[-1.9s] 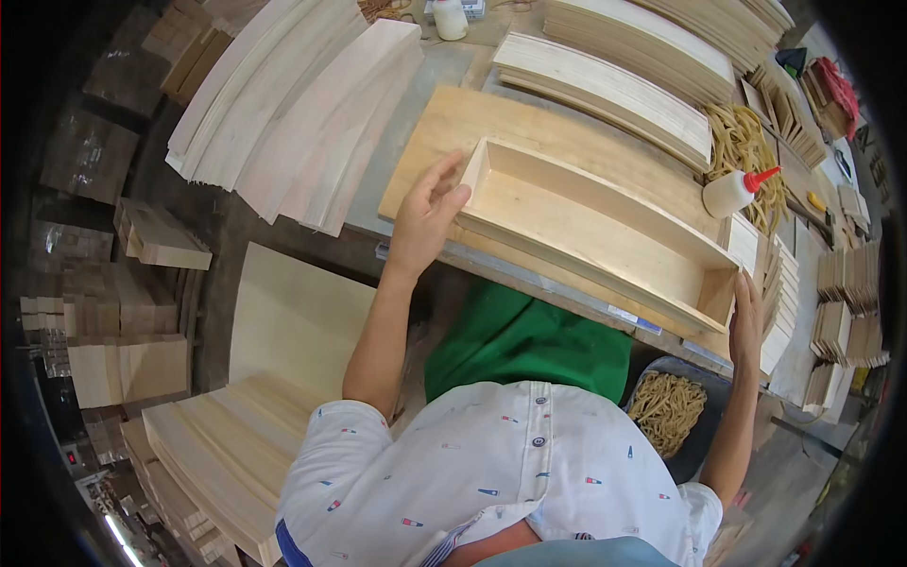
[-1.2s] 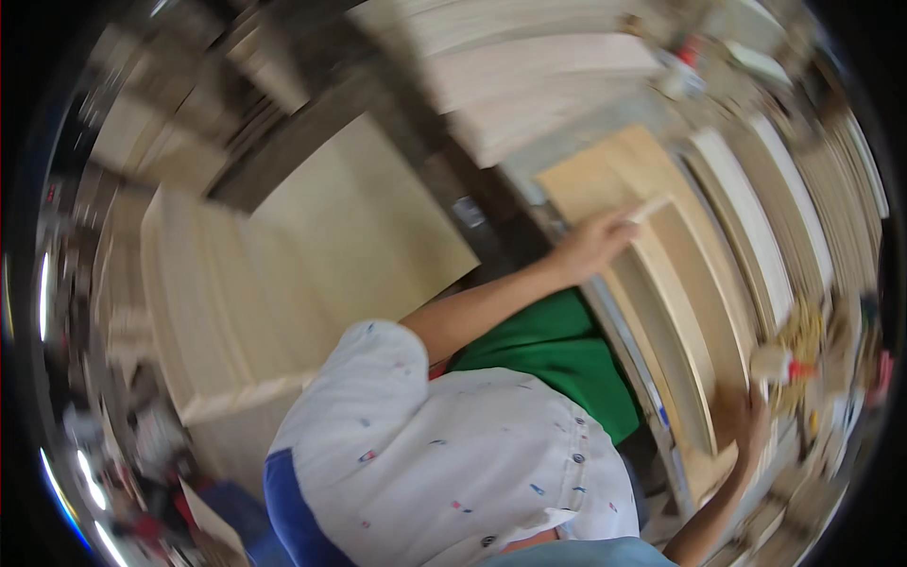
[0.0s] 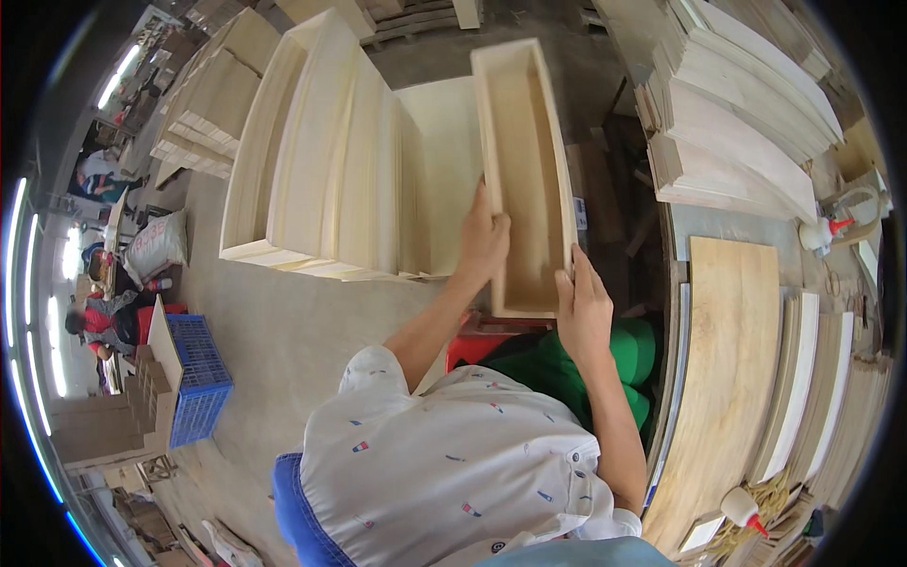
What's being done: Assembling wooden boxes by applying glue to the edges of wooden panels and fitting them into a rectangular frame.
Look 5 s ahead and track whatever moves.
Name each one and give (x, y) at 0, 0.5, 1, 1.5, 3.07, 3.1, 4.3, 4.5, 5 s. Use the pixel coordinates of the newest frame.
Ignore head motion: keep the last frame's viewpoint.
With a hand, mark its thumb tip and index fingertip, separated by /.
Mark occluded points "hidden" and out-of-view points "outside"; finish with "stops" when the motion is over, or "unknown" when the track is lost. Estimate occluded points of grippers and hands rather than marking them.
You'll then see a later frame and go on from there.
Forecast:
assembled long wooden box: (524, 177) (195, 114) (220, 111) (221, 116) hidden hidden hidden hidden hidden
long grooved wooden side panel: (801, 386) (801, 386) (801, 386) (801, 386) (795, 387) (794, 386) (742, 413) (718, 425) (704, 429)
left hand: (497, 211)/(484, 168) (158, 101)/(172, 53) (198, 126)/(209, 89) (198, 126)/(207, 89) (794, 306)/(794, 277) (793, 308)/(791, 281) (738, 313)/(745, 290) (698, 320)/(713, 297) (682, 328)/(717, 312)
right hand: (564, 272)/(577, 248) (585, 295)/(583, 279) (579, 301)/(579, 284) (577, 303)/(579, 286) (769, 462)/(764, 470) (766, 460)/(760, 469) (702, 491)/(715, 501) (660, 499)/(677, 505) (661, 508)/(673, 514)

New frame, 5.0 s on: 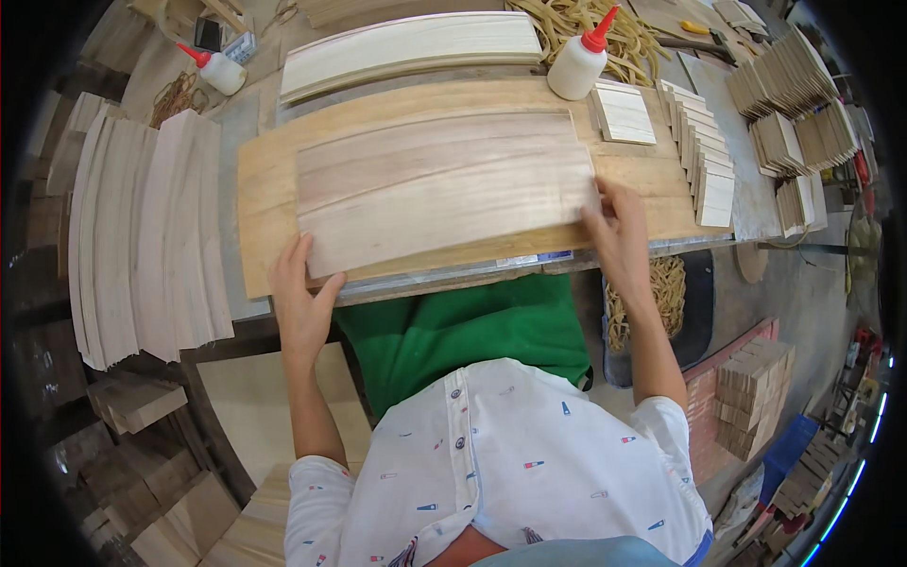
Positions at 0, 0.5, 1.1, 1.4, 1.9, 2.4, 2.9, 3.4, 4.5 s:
white glue bottle with red nozzle: (577, 67) (577, 67) (577, 67) (577, 67) (577, 68) (568, 51) (482, 163) (429, 81) (340, 85)
left hand: (336, 278)/(307, 237) (334, 280)/(297, 222) (358, 274)/(307, 203) (357, 275)/(308, 205) (356, 274)/(305, 204) (383, 241)/(335, 183) (485, 173)/(478, 138) (383, 275)/(361, 190) (382, 274)/(358, 190)
right hand: (584, 214)/(597, 183) (576, 251)/(589, 185) (576, 250)/(585, 165) (576, 244)/(585, 161) (571, 88)/(599, 62) (555, 80)/(572, 44) (538, 184)/(521, 132) (454, 81)/(451, 51) (339, 91)/(359, 59)

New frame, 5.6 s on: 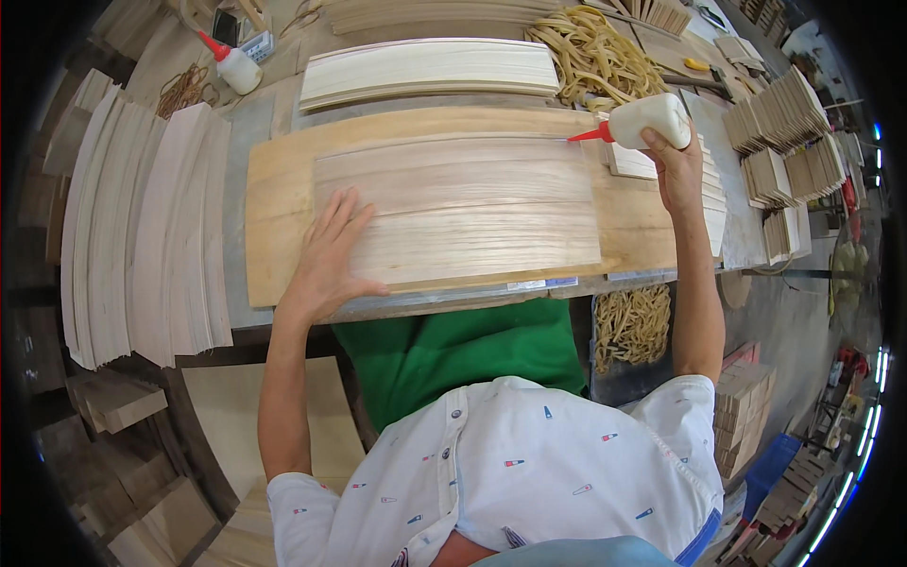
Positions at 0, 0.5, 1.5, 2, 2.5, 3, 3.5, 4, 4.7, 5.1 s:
white glue bottle with red nozzle: (645, 122) (665, 131) (374, 173) (546, 165) (660, 179) (687, 193) (660, 168) (654, 175) (662, 219) (666, 243)
left hand: (377, 294)/(368, 205) (355, 284)/(330, 195) (361, 285)/(317, 188) (348, 280)/(317, 190) (346, 286)/(316, 191) (409, 286)/(406, 185) (436, 288)/(441, 189) (435, 286)/(442, 190) unknown
right hand: (645, 130)/(657, 103) (677, 134)/(672, 114) (367, 193)/(386, 143) (547, 183)/(563, 135) (664, 191)/(676, 157) (697, 199)/(693, 180) (666, 167)/(664, 161) (659, 176)/(666, 171) (667, 224)/(675, 212) (671, 249)/(681, 234)

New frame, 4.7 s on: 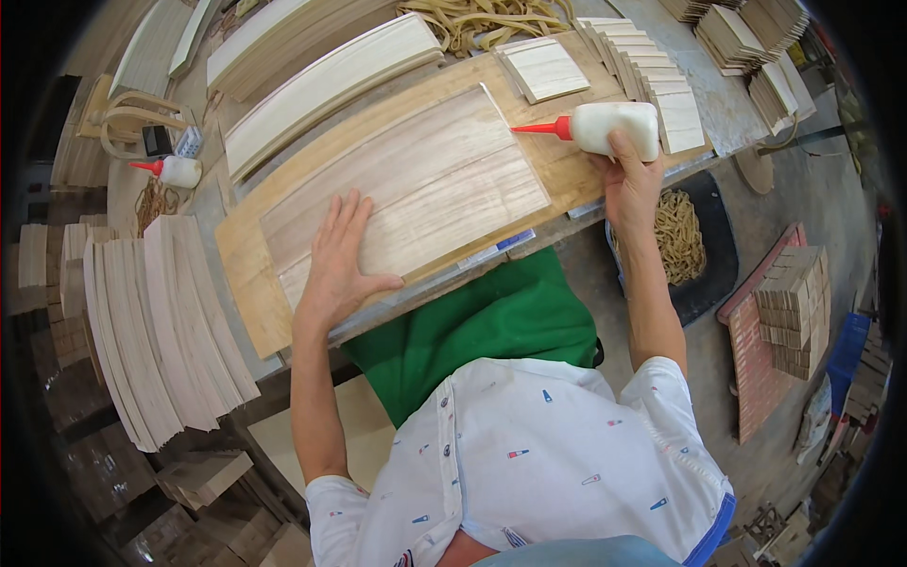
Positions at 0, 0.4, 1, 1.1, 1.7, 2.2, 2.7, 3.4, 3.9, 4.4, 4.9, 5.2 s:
white glue bottle with red nozzle: (611, 129) (626, 154) (653, 196) (658, 203) (448, 105) (235, 282) (236, 269) (233, 195) (231, 160) outside (486, 50) (483, 50)
right hand: (615, 132)/(625, 115) (631, 159)/(642, 136) (658, 205)/(666, 179) (665, 211)/(671, 182) (457, 116)/(448, 64) (252, 284)/(235, 245) (253, 272)/(237, 237) (243, 191)/(236, 160) (240, 155)/(236, 125) outside (505, 47)/(489, 38) (484, 40)/(476, 34)

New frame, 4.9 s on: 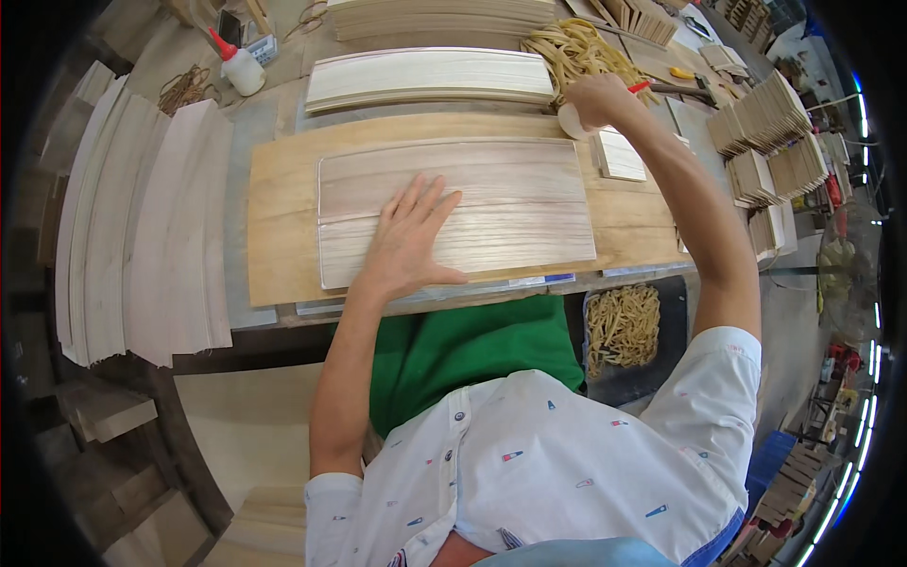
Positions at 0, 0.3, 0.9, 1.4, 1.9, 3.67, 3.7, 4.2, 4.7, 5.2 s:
thin wooden bottom sheet: (153, 224) (153, 224) (155, 225) (154, 216) (398, 171) (465, 194) (471, 191) (477, 193) (470, 192) (468, 192)
small square wooden end piece: (621, 156) (621, 156) (621, 156) (621, 156) (621, 156) (621, 156) (621, 156) (632, 158) (625, 219) (616, 221)
left hand: (460, 279)/(454, 194) (464, 278)/(456, 194) (179, 242)/(146, 216) (158, 238)/(146, 231) (282, 205)/(303, 178) (436, 196)/(451, 174) (435, 195)/(452, 174) (445, 196)/(461, 173) (437, 195)/(456, 172) (434, 194)/(459, 170)
right hand: (596, 122)/(584, 108) (581, 108)/(575, 99) (568, 212)/(561, 188) (564, 227)/(556, 203) (606, 182)/(605, 146) (627, 159)/(647, 147) (622, 160)/(651, 148) (630, 166)/(656, 151) (635, 225)/(642, 211) (618, 229)/(630, 208)

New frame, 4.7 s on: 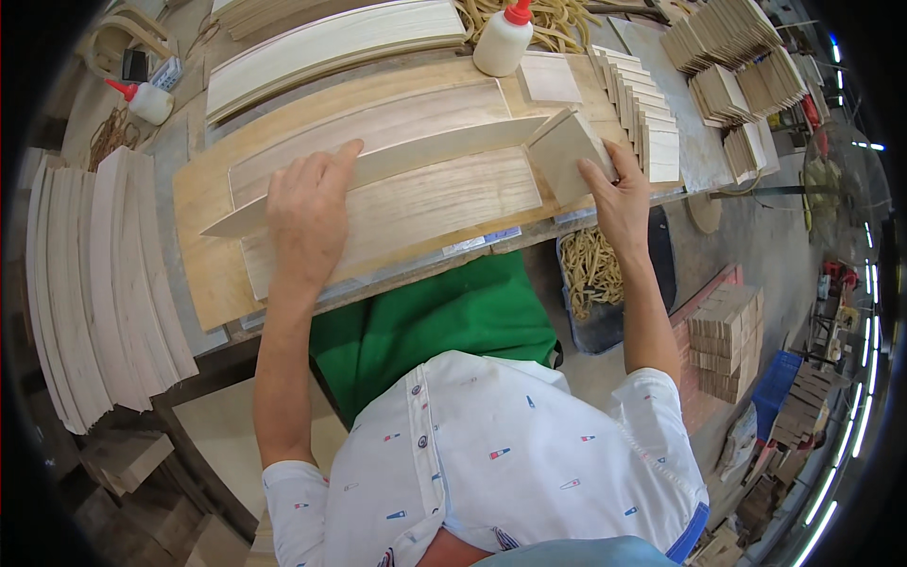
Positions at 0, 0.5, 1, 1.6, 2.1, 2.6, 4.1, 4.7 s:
long grooved wooden side panel: (400, 210) (400, 210) (400, 210) (400, 210) (400, 210) (400, 210) (378, 220) (382, 216)
thin wooden bottom sheet: (380, 162) (378, 161) (384, 161) (377, 164) (366, 167) (366, 167) (353, 171) (374, 169)
small square wooden end piece: (570, 156) (557, 160) (550, 161) stops
small square wooden end piece: (550, 79) (550, 79) (550, 79) (538, 78) (560, 112) (199, 309) (221, 274) hidden
left hand: (342, 175)/(355, 145) (335, 176)/(356, 142) (335, 181)/(354, 145) (323, 238)/(314, 187) (502, 241)/(480, 162) (221, 323)/(204, 316) (269, 284)/(211, 265) (304, 177)/(304, 123)
right hand: (584, 161)/(591, 144) (563, 169)/(575, 142) (562, 171)/(569, 134) (552, 110)/(525, 49) (532, 185)/(587, 47) (590, 170)/(613, 103) (578, 172)/(581, 136) (595, 152)/(586, 139)

